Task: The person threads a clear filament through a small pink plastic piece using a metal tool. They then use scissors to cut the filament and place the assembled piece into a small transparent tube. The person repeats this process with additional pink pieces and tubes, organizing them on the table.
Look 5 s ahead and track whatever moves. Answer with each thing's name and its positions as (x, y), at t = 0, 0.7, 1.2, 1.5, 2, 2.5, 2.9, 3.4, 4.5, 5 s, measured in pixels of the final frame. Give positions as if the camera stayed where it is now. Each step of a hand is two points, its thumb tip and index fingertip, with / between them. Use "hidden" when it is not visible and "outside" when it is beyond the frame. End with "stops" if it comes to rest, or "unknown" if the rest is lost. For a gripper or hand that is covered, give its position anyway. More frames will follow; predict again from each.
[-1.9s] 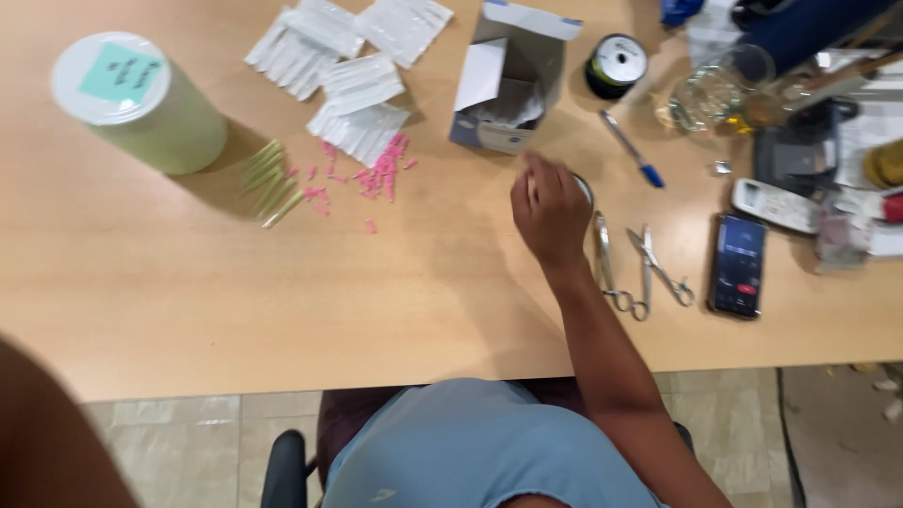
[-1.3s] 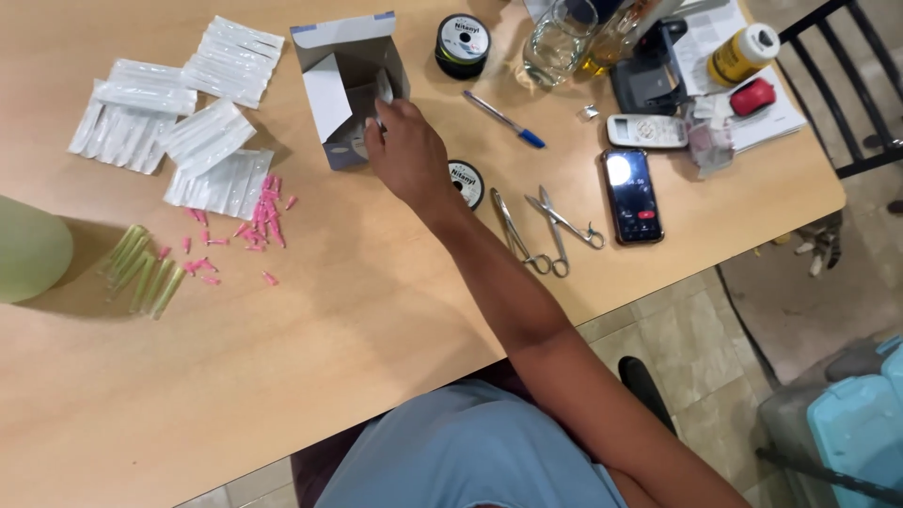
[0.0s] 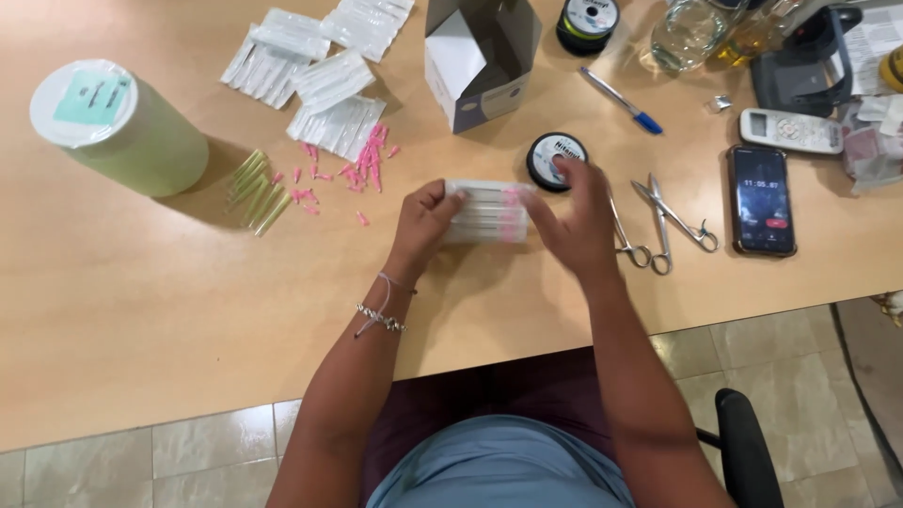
blister strip of needles: (485, 212) (465, 220) (459, 211) (457, 193) (455, 199) (457, 190) (450, 181) (454, 175) (443, 162) (439, 159)
left hand: (455, 194)/(457, 194) (452, 180)/(455, 183) (440, 174)/(442, 182) (445, 175)/(441, 178) (455, 186)/(450, 187) (461, 184)/(456, 179) (455, 182)/(446, 177) (457, 181)/(446, 172) (457, 184)/(448, 170) (448, 184)/(444, 183)
right hand: (518, 201)/(557, 161) (472, 172)/(486, 204) (466, 173)/(494, 191) (470, 167)/(476, 198) (465, 168)/(486, 197) (480, 163)/(484, 186) (464, 167)/(477, 196) (469, 160)/(480, 191) (473, 165)/(482, 197) (472, 166)/(480, 190)

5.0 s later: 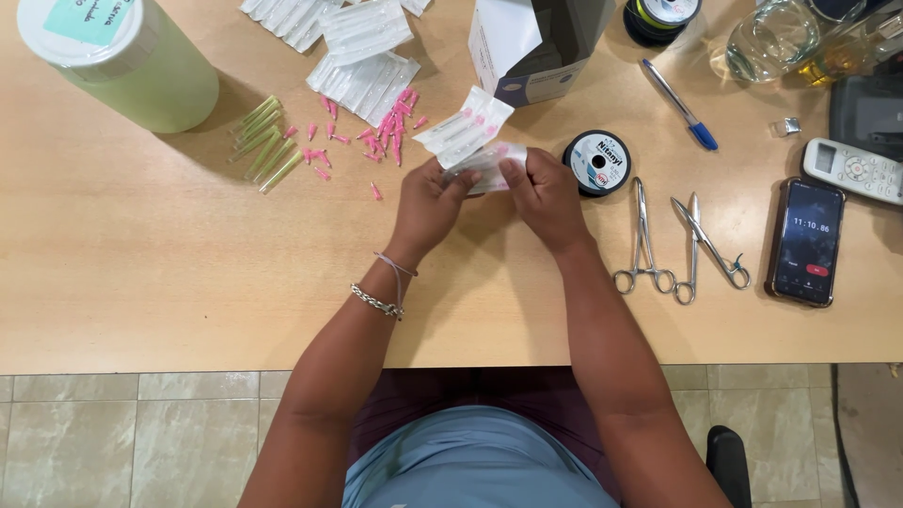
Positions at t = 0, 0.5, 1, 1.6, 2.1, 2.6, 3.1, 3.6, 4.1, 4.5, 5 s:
blister strip of needles: (473, 143) (471, 142) (468, 139) (477, 145) (430, 109) (481, 148) (487, 155) (394, 103) (456, 152) (483, 175) (498, 169)
pink-hub needle: hidden hidden hidden hidden hidden hidden hidden (519, 133) (518, 157) (515, 156) (512, 153)
left hand: (478, 172)/(475, 170) (483, 183)/(473, 177) (478, 176)/(467, 164) (462, 156)/(464, 150) (406, 136)/(409, 122) (449, 172)/(455, 162) (445, 161)/(453, 162) (364, 120)/(351, 149) (417, 147)/(408, 163) (449, 171)/(449, 179) (457, 169)/(458, 178)
right hand: (509, 157)/(512, 184) (501, 162)/(522, 194) (512, 155)/(519, 179) (515, 160)/(515, 154) (526, 158)/(526, 152) (506, 154)/(511, 138) (512, 152)/(515, 146) (540, 149)/(543, 142) (541, 138)/(540, 124) (520, 146)/(519, 128) (537, 133)/(542, 126)

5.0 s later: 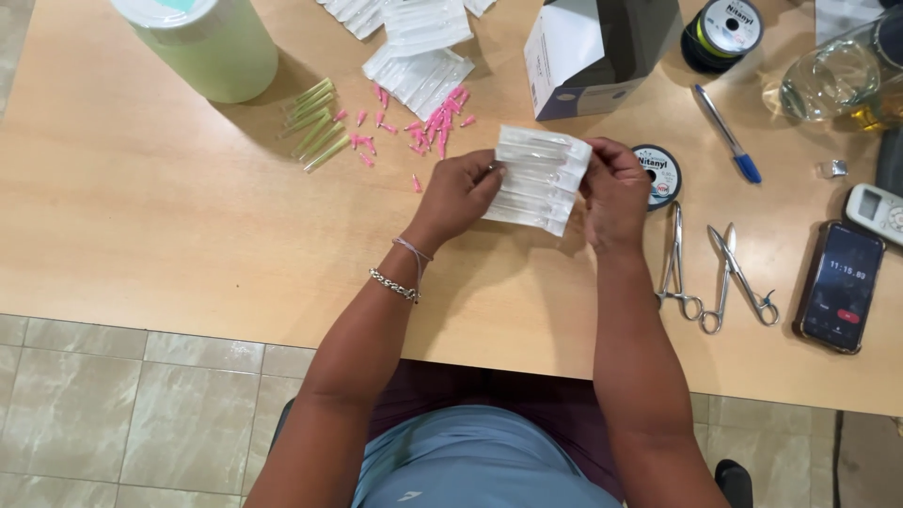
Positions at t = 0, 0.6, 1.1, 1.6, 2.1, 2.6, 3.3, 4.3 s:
blister strip of needles: (538, 179) (431, 71) (423, 19) (420, 26) stops
black spool of fishing line: (652, 176) (652, 176) (652, 176) (635, 176) (623, 162) (577, 181) (579, 177) (595, 187)
left hand: (499, 174)/(499, 183) (391, 85)/(393, 82) (399, 18)/(388, 3) (491, 134)/(496, 116) (547, 188)/(551, 157) (563, 214)/(563, 175) (547, 192)/(546, 162) (528, 189)/(543, 180)
right hand: (584, 149)/(590, 142) (594, 145)/(598, 134) (616, 154)/(616, 138) (616, 192)/(657, 150) (602, 197)/(698, 131) (542, 205)/(621, 142) (539, 203)/(634, 142) (575, 178)/(629, 192)

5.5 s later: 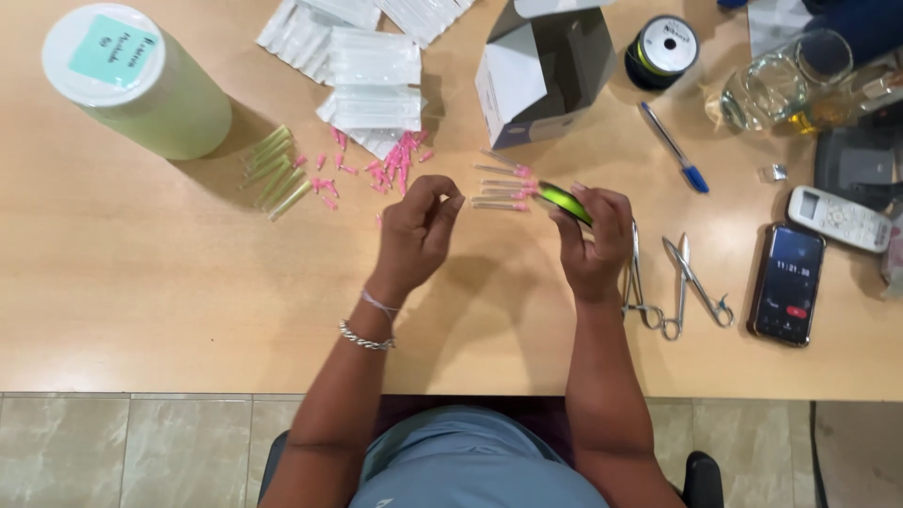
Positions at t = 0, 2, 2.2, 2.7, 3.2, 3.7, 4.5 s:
black spool of fishing line: (566, 205) (546, 284) stops
steel scissors: (687, 279) (687, 279) (687, 279) (687, 279) (687, 279) (687, 279) (675, 298)
length of clear filament: (487, 198) (238, 282) (252, 296) (524, 257) stops
right hand: (551, 212)/(576, 187) (517, 282)/(512, 279) (521, 277)/(524, 282) (524, 269)/(520, 266) (540, 259)/(536, 257) (575, 246)/(591, 247) (679, 335)/(693, 315)

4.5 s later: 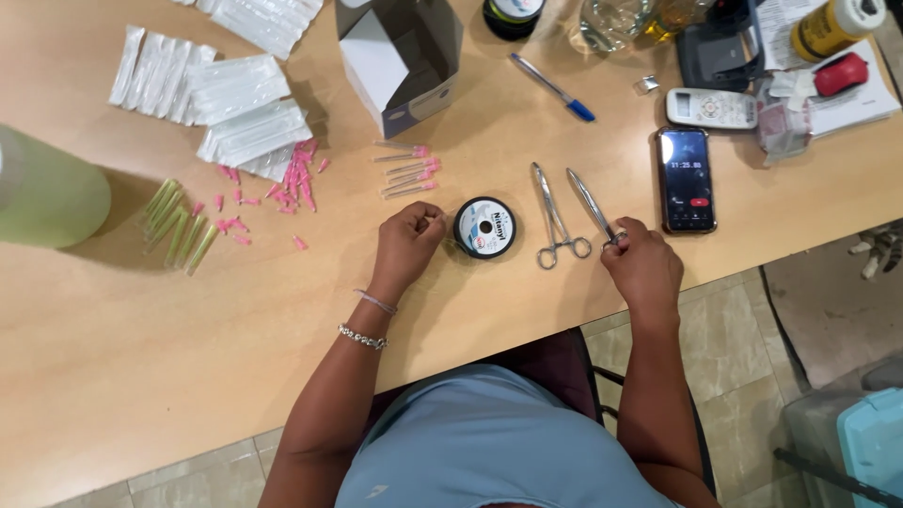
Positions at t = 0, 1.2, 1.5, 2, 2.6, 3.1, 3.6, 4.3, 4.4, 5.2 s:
black spool of fishing line: (485, 227) (485, 227) (485, 227) (485, 227) (509, 126) (513, 132) stops
steel scissors: (598, 214) (516, 270) (604, 197) (596, 198) stops
pink-hub needle: (412, 190) (412, 190) (412, 190) (412, 190) (412, 190) (417, 200) (420, 243) (525, 215) (586, 166) (519, 201)
clear needle cap tube: hidden hidden hidden hidden hidden hidden hidden (463, 268) (443, 252) (347, 184)
length of clear filament: (446, 216) (442, 221) (417, 216) (376, 247) (378, 261) (407, 253) hidden hidden hidden hidden
left hand: (442, 221)/(442, 221) (438, 221)/(441, 221) (410, 216)/(415, 217) (369, 248)/(375, 245) (372, 266)/(373, 261) (402, 261)/(406, 258) (425, 251)/(421, 252) (450, 282)/(462, 296) (434, 267)/(446, 276) (481, 247)/(478, 251)
right hand: (611, 247)/(618, 225) (514, 269)/(505, 263) (604, 234)/(610, 223) (507, 254)/(526, 193) (487, 153)/(516, 97) (429, 205)/(433, 196) (431, 236)/(422, 230) (543, 198)/(532, 190) (588, 174)/(580, 161) (524, 199)/(523, 193)

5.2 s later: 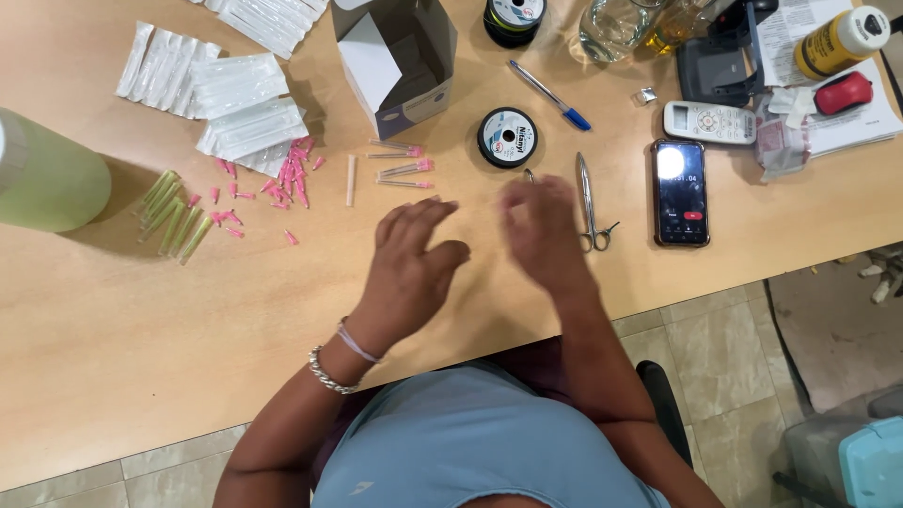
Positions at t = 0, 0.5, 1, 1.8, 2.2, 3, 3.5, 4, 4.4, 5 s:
pink-hub needle: (505, 206) (460, 240) (423, 228) (413, 233) (402, 230) (413, 242) (417, 244) (424, 244) (426, 238) (430, 233)
length of clear filament: hidden hidden (447, 243) (470, 245) (466, 258) (462, 261) (461, 260) (461, 265) (475, 264) (471, 248)
left hand: (464, 250)/(461, 254) (462, 249)/(466, 255) (439, 231)/(444, 226) (427, 226)/(406, 187) (419, 225)/(404, 188) (424, 234)/(414, 193) (428, 236)/(418, 194) (433, 236)/(422, 193) (432, 232)/(420, 187) (432, 225)/(412, 180)
right hand: (511, 204)/(511, 198) (475, 241)/(483, 218) (454, 242)/(458, 238) (473, 245)/(479, 238) (469, 260)/(474, 253) (466, 262)/(471, 257) (466, 263)/(471, 258) (464, 264)/(478, 238) (480, 263)/(491, 243) (466, 270)/(491, 239)

